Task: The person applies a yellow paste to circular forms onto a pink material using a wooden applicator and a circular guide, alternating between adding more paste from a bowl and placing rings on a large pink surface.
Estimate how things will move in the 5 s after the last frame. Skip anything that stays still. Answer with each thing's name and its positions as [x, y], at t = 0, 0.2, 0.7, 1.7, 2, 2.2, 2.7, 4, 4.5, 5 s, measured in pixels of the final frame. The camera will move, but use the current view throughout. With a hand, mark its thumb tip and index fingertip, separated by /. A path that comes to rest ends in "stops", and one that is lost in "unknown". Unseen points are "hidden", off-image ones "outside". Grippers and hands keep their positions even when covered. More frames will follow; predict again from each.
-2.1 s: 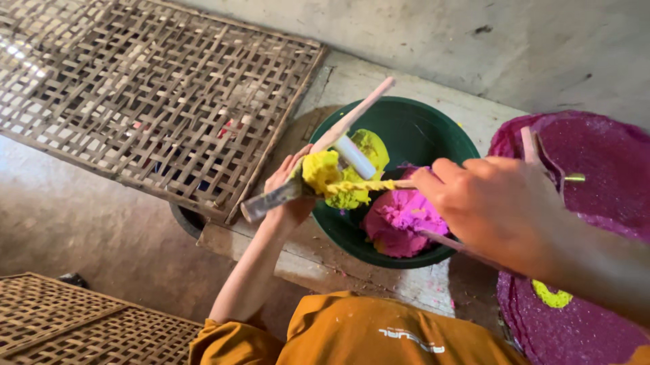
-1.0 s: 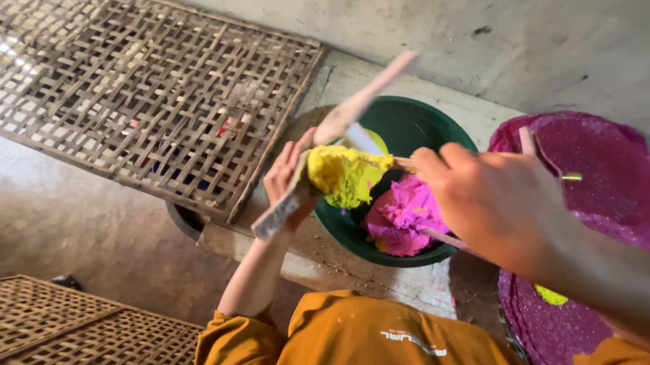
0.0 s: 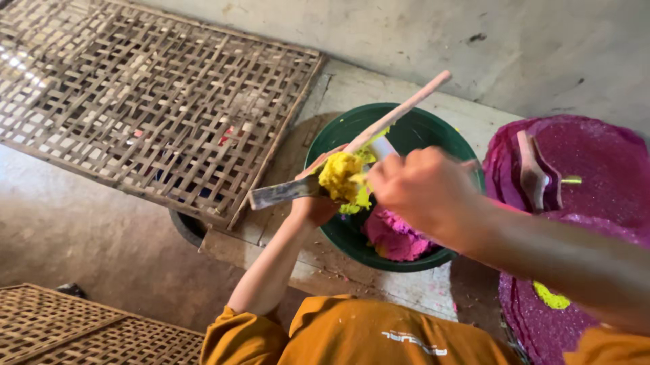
wooden dough press with brass barrel: [320, 184] [326, 190] [307, 180] [311, 163] [319, 159] [317, 150] [301, 142] [523, 294] [622, 320] outside
wooden plunger with white piston: [376, 132] [375, 144] [350, 124] [339, 105] [351, 89] [333, 104] [311, 94] [552, 315] outside outside
wooden spatula with yellow paste: [366, 178] [363, 189] [362, 180] [367, 195] [378, 165] [362, 203] [361, 202] [329, 177] stops
round magenta mesh mat: [579, 299] [579, 299] [579, 299] [579, 299] [579, 299] [579, 299] [579, 299] [579, 299] [579, 299] [628, 332]
left hand: [354, 183]/[349, 151] [352, 188]/[349, 153] [332, 174]/[327, 142] [317, 141]/[315, 121] [333, 151]/[325, 126] [330, 155]/[320, 122] [313, 144]/[299, 127] [533, 329]/[551, 301] [573, 271]/[586, 244] [509, 241]/[503, 229]
right hand: [397, 184]/[396, 177] [381, 197]/[382, 190] [394, 182]/[400, 175] [375, 216]/[370, 194] [384, 192]/[378, 160] [373, 222]/[363, 198] [372, 219]/[366, 202] [555, 343]/[604, 308] outside/[596, 351] outside

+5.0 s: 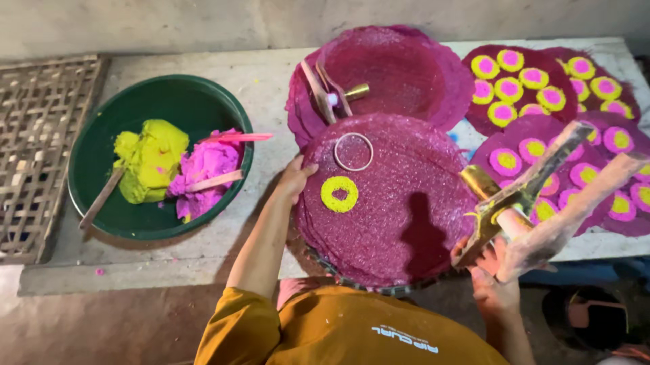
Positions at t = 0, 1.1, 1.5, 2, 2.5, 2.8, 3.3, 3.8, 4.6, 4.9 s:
wooden dough press with brass barrel: [508, 203] [383, 197] [367, 180] [349, 170] [339, 160] [368, 173] [429, 183] [457, 206] [465, 209] [469, 202]
wooden plunger with white piston: [543, 238] [422, 194] [395, 157] [366, 155] [355, 149] [386, 160] [469, 185] [493, 223] [503, 230] [505, 225]
thin ring guide: [353, 152] [353, 152] [353, 152] [353, 152] [353, 152] [353, 152] [350, 191] stops
round magenta mesh mat: [388, 201] [389, 175] stops
left hand: [317, 164]/[317, 154] [331, 148]/[356, 130] [304, 115]/[320, 108] [294, 118]/[304, 118] [284, 102]/[295, 108] [315, 121]/[324, 119] [334, 207]/[341, 199] [340, 202]/[342, 197] [337, 210]/[350, 185] [354, 212]/[346, 155]
right hand: [474, 270]/[485, 228] [444, 228]/[406, 229] [430, 174]/[418, 203] [387, 167]/[411, 207] [377, 165]/[395, 196] [412, 176]/[438, 208] [482, 217]/[440, 197] [497, 256]/[450, 223] [505, 263]/[459, 226] [507, 258]/[460, 222]

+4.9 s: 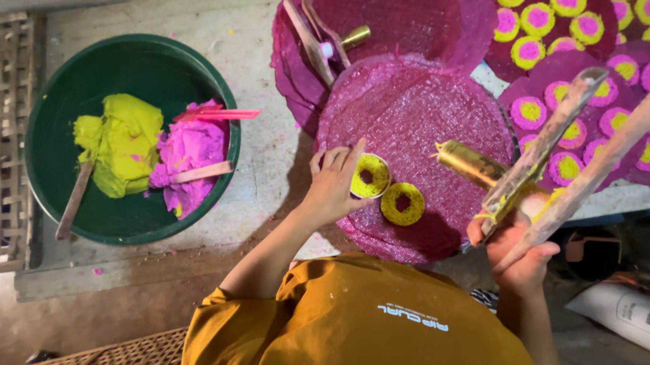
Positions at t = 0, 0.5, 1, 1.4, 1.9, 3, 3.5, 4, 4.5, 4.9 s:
wooden dough press with brass barrel: [513, 186] [471, 157] [376, 114] [379, 115] [361, 123] [524, 167] [400, 293] [228, 277] outside outside
wooden plunger with white piston: [559, 213] [512, 160] [393, 88] [393, 96] [374, 106] [557, 163] [457, 303] [340, 313] outside outside
wooden spatula with yellow paste: [75, 199] [75, 199] [75, 199] [75, 199] [75, 199] [75, 199] [75, 199] [75, 199] [88, 191] [98, 185]
thin ring guide: [369, 175] [368, 130] [365, 129] [365, 129] [365, 129] [407, 105] [418, 89] stops
left hand: [374, 201]/[361, 136] [380, 137]/[364, 80] [287, 35]/[312, 48] [303, 50]/[320, 64] [287, 49]/[304, 66] [436, 152]/[432, 73] [415, 291]/[426, 277] [235, 294]/[238, 269] [32, 260]/[45, 243] outside
right hand: [565, 257]/[498, 205] [524, 204]/[464, 185] [419, 98]/[438, 143] [414, 103]/[439, 134] [399, 114]/[412, 137] [546, 218]/[508, 208] outside/[505, 281] [362, 322]/[372, 274] [37, 176]/[21, 154] [100, 180]/[102, 179]

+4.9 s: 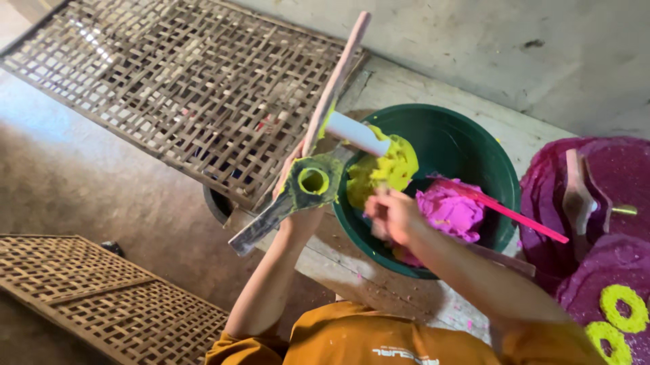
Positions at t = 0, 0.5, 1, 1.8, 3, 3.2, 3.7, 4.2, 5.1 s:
wooden dough press with brass barrel: [311, 181] [316, 165] [357, 197] [348, 198] [313, 158] [331, 166] [292, 142] [434, 238] outside
wooden plunger with white piston: [325, 117] [338, 109] [410, 166] [398, 164] [330, 102] [336, 90] [301, 88] [575, 206] outside
wooden spatula with yellow paste: [380, 198] [463, 200] [391, 205] [386, 204] [375, 208] [383, 179] [382, 199] [342, 170] [342, 170]
round magenta mesh mat: [617, 304] [617, 304] [617, 304] [617, 304] [617, 304] [617, 304] [617, 304] [617, 304] outside
left hand: [329, 172]/[314, 150] [324, 161]/[315, 140] [376, 219]/[377, 183] [370, 209]/[365, 171] [330, 157]/[323, 137] [337, 165]/[329, 139] [317, 152]/[316, 143] [449, 277]/[471, 240] outside
right hand: [375, 193]/[370, 190] [482, 217]/[468, 201] [414, 220]/[408, 207] [408, 213]/[405, 202] [392, 219]/[380, 193] [392, 196]/[386, 172] [391, 215]/[386, 204] [595, 235]/[550, 169] outside

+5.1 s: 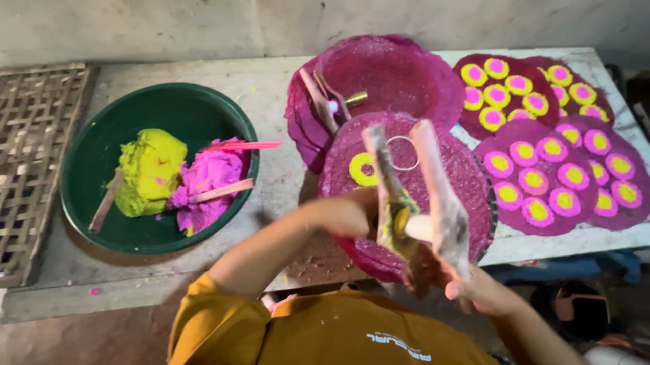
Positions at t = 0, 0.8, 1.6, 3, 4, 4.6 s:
wooden dough press with brass barrel: [394, 215] [484, 186] [377, 206] [366, 181] [482, 177] [387, 152]
wooden plunger with white piston: [447, 223] [538, 199] [415, 186] [379, 164] [519, 183] [401, 134]
thin ring guide: [402, 153] [402, 153] [402, 153] [402, 153] [376, 157] [379, 163]
round magenta mesh mat: [408, 195] [407, 212] [400, 205] stops
left hand: [376, 238]/[403, 214] [340, 221]/[316, 201] [323, 130]/[362, 110] [317, 120]/[323, 122] [377, 176]/[384, 130] [318, 83]/[337, 98]
right hand: [446, 281]/[425, 237] [497, 247]/[471, 210] [445, 205]/[412, 228] [408, 183]/[420, 216] [535, 212]/[480, 205] [424, 150]/[436, 186]

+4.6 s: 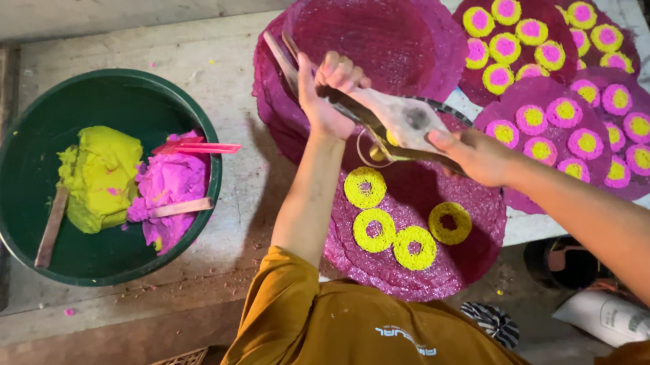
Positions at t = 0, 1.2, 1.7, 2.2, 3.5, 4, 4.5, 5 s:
wooden dough press with brass barrel: [391, 142] [446, 134] [509, 181] [537, 216] outside outside [34, 241] [26, 229]
wooden plunger with white piston: [408, 119] [464, 122] [538, 186] [567, 230] outside outside outside outside
wooden spatula with yellow paste: [52, 227] [52, 227] [52, 227] [52, 227] [52, 227] [61, 260] [106, 176] [140, 242]
thin ring guide: [377, 148] [377, 148] [382, 147] [407, 179] [325, 258] stops
left hand: [297, 58]/[324, 78] [372, 103]/[384, 102] [390, 172]/[376, 109] [408, 212]/[407, 182] outside outside [65, 227]/[44, 220] [53, 214]/[43, 210]
right hand: [435, 136]/[449, 174] [495, 138]/[493, 169] [553, 223]/[491, 214] [570, 274]/[519, 237] [156, 338]/[151, 318] [21, 256]/[22, 248] [99, 194]/[107, 185] [137, 269]/[123, 248]

